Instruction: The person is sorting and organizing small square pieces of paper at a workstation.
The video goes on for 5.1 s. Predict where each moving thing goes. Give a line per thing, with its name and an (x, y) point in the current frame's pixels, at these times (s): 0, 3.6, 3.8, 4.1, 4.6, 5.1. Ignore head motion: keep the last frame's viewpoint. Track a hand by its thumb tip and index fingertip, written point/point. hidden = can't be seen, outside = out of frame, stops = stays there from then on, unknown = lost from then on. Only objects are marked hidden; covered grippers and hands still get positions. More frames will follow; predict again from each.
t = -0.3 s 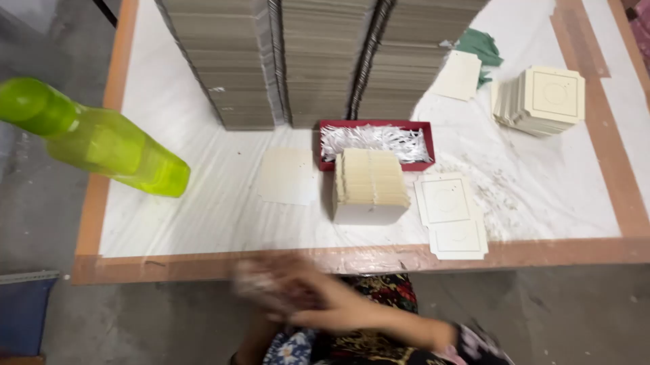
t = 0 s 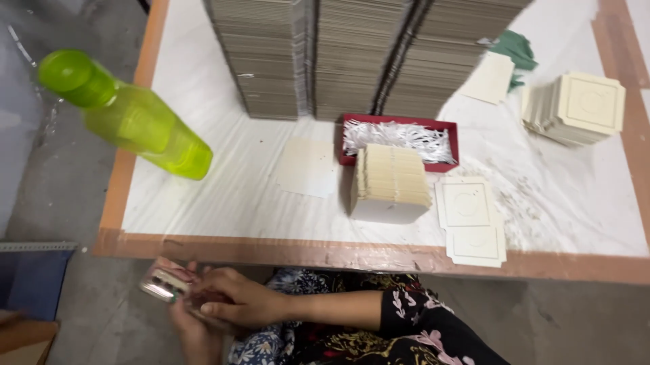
black smartphone: (183, 292) (162, 192) stops
stack of cream printed square cards: (579, 108) (596, 111) (619, 189) (612, 253) (530, 266) (522, 263)
right hand: (208, 312)/(197, 292) (577, 122)/(597, 110) (573, 205)/(597, 179) (534, 281)/(564, 236) (473, 283)/(535, 237) (476, 273)/(517, 232)

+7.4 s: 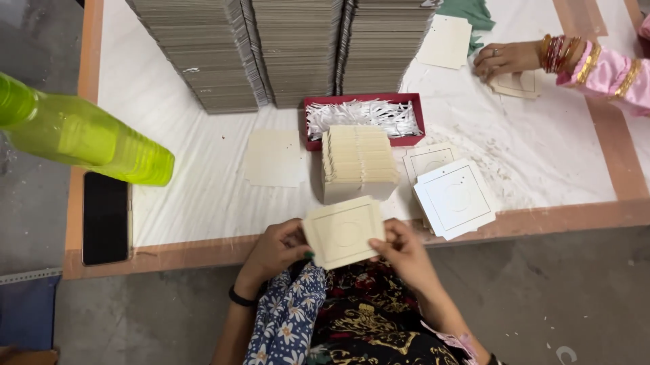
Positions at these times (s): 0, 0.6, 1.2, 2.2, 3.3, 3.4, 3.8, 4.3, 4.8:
single cream printed square card: (345, 232) (290, 224) (285, 217) stops
small white ribbon strip: hidden hidden (384, 111) (332, 229) (326, 237) (322, 238) (323, 249) stops
left hand: (313, 244)/(314, 235) (273, 226)/(256, 236) (256, 211)/(248, 216) (330, 259)/(328, 257) (320, 245)/(300, 234) (308, 247)/(291, 233) (103, 194)/(88, 177) (96, 206)/(105, 186) (81, 239)/(87, 217)
right hand: (373, 242)/(372, 237) (397, 120)/(394, 108) (388, 112)/(384, 109) (339, 234)/(331, 236) (326, 257)/(325, 246) (325, 255)/(324, 248) (328, 258)/(330, 252) (322, 261)/(325, 256) (322, 256)/(324, 252)

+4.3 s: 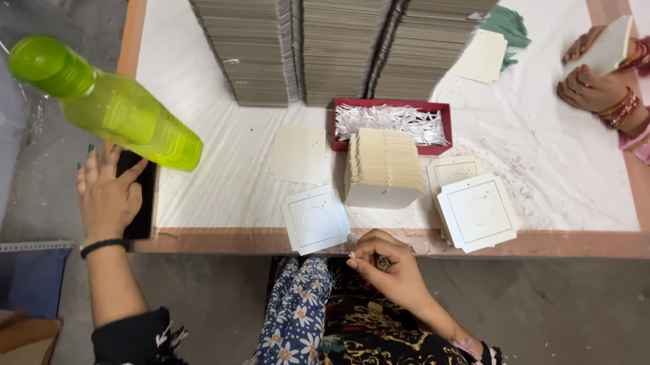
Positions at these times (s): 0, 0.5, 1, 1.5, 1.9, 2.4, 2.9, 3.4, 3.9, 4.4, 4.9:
black smartphone: (138, 193) (138, 193) (137, 182) (147, 186) (145, 184) (153, 190) stops
small white ribbon strip: (350, 255) (352, 251) (350, 249) (352, 249) (352, 248) (354, 244) (353, 242) (344, 239) (343, 235) (345, 236) (344, 243)
left hand: (131, 186)/(142, 167) (115, 216)/(123, 195) (168, 191)/(106, 173) (169, 174)/(104, 166) (167, 175)/(101, 166) (142, 209)/(95, 198) (155, 191)/(133, 173) (161, 170)/(145, 147) (152, 200)/(155, 189) (127, 192)/(111, 178) (130, 208)/(121, 199)
right hand: (352, 265)/(355, 261) (352, 260)/(354, 256) (352, 259)/(353, 255) (352, 259)/(353, 254) (354, 257)/(356, 253) (355, 254)/(358, 250) (354, 251)/(356, 247) (345, 247)/(347, 245) (345, 244)/(348, 242) (347, 245)/(347, 242) (344, 249)/(345, 244)

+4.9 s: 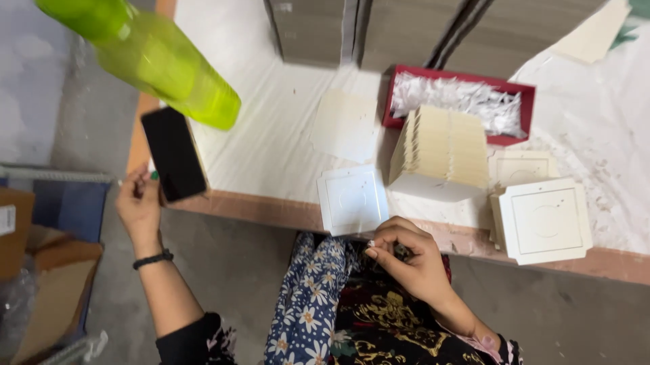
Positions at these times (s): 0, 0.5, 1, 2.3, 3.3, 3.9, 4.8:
black smartphone: (175, 154) (175, 154) (175, 154) (157, 158) (139, 144) (171, 156) (170, 164)
small white ribbon strip: (371, 244) (365, 240) (362, 234) (356, 226) (364, 228) (366, 229) (401, 250)
left hand: (151, 175)/(143, 165) (160, 174)/(153, 164) (164, 177)/(155, 162) (181, 152)/(118, 135) (169, 141)/(82, 130) (179, 158)/(119, 136) (401, 257)/(403, 246)
right hand: (370, 251)/(372, 246) (363, 242)/(367, 239) (364, 229)/(367, 226) (358, 228)/(361, 228) (365, 232)/(370, 230) (367, 234)/(370, 232) (397, 257)/(400, 251)

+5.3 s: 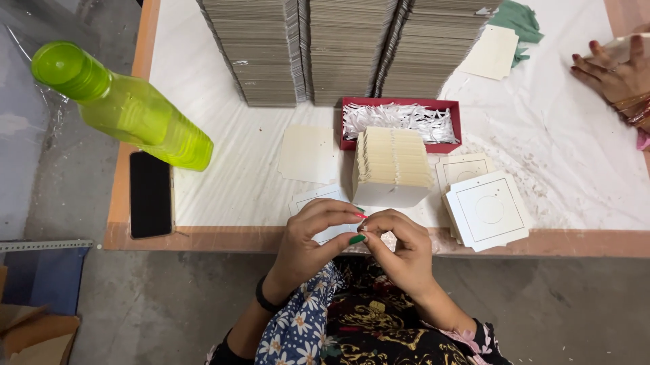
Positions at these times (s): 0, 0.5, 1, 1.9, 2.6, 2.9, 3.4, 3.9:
single cream printed square card: (319, 201) (319, 201) (319, 201) (329, 219) (410, 236) (417, 243) (431, 229) (425, 228)
small white ribbon strip: (363, 228) (363, 231) hidden hidden (406, 255) stops
left hand: (354, 237)/(357, 219) (357, 236)/(359, 227) (347, 239)/(345, 235) (304, 217)/(288, 192) (369, 256)/(367, 246) (390, 262)/(391, 251) (389, 266)/(394, 254) (386, 266)/(397, 255)
right hand: (365, 234)/(367, 229) (362, 239)/(363, 234) (349, 246)/(344, 242) (347, 252)/(346, 249) (411, 258)/(407, 258) (417, 256)/(417, 258) (417, 253)/(417, 254) (416, 253)/(413, 254)

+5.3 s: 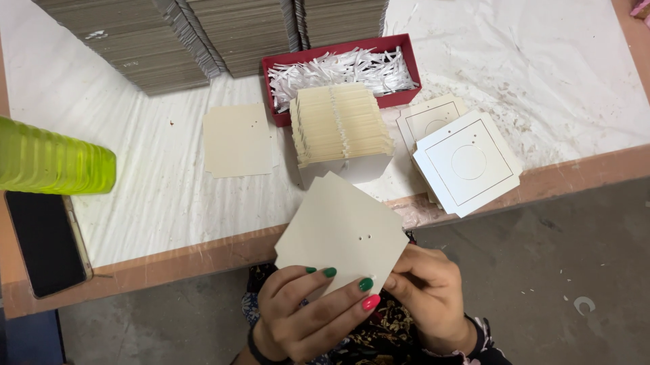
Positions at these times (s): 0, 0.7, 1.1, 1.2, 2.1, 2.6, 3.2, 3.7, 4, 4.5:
single cream printed square card: (340, 235) (324, 213) (317, 184) (330, 184) (331, 212) (356, 202) (353, 195) (341, 182) (311, 189) (308, 197)
small white ribbon strip: (372, 277) (363, 250) (359, 235) (364, 247) (344, 256) (367, 247) (374, 250) (354, 260) stops
left hand: (357, 312)/(371, 298) (356, 259)/(344, 251) (354, 226)/(339, 228) (350, 231)/(335, 231) (330, 255)/(332, 241) (345, 247)/(358, 226) (358, 255)/(356, 237) (339, 253)/(332, 242) (340, 259)/(335, 243) (342, 254)/(336, 238)
right hand: (382, 275)/(376, 274) (368, 258)/(364, 253) (365, 233)/(366, 226) (361, 250)/(361, 232) (356, 260)/(355, 246) (375, 260)/(375, 242) (384, 257)/(375, 240) (349, 276)/(357, 253) (357, 273)/(361, 255) (364, 267)/(364, 249)

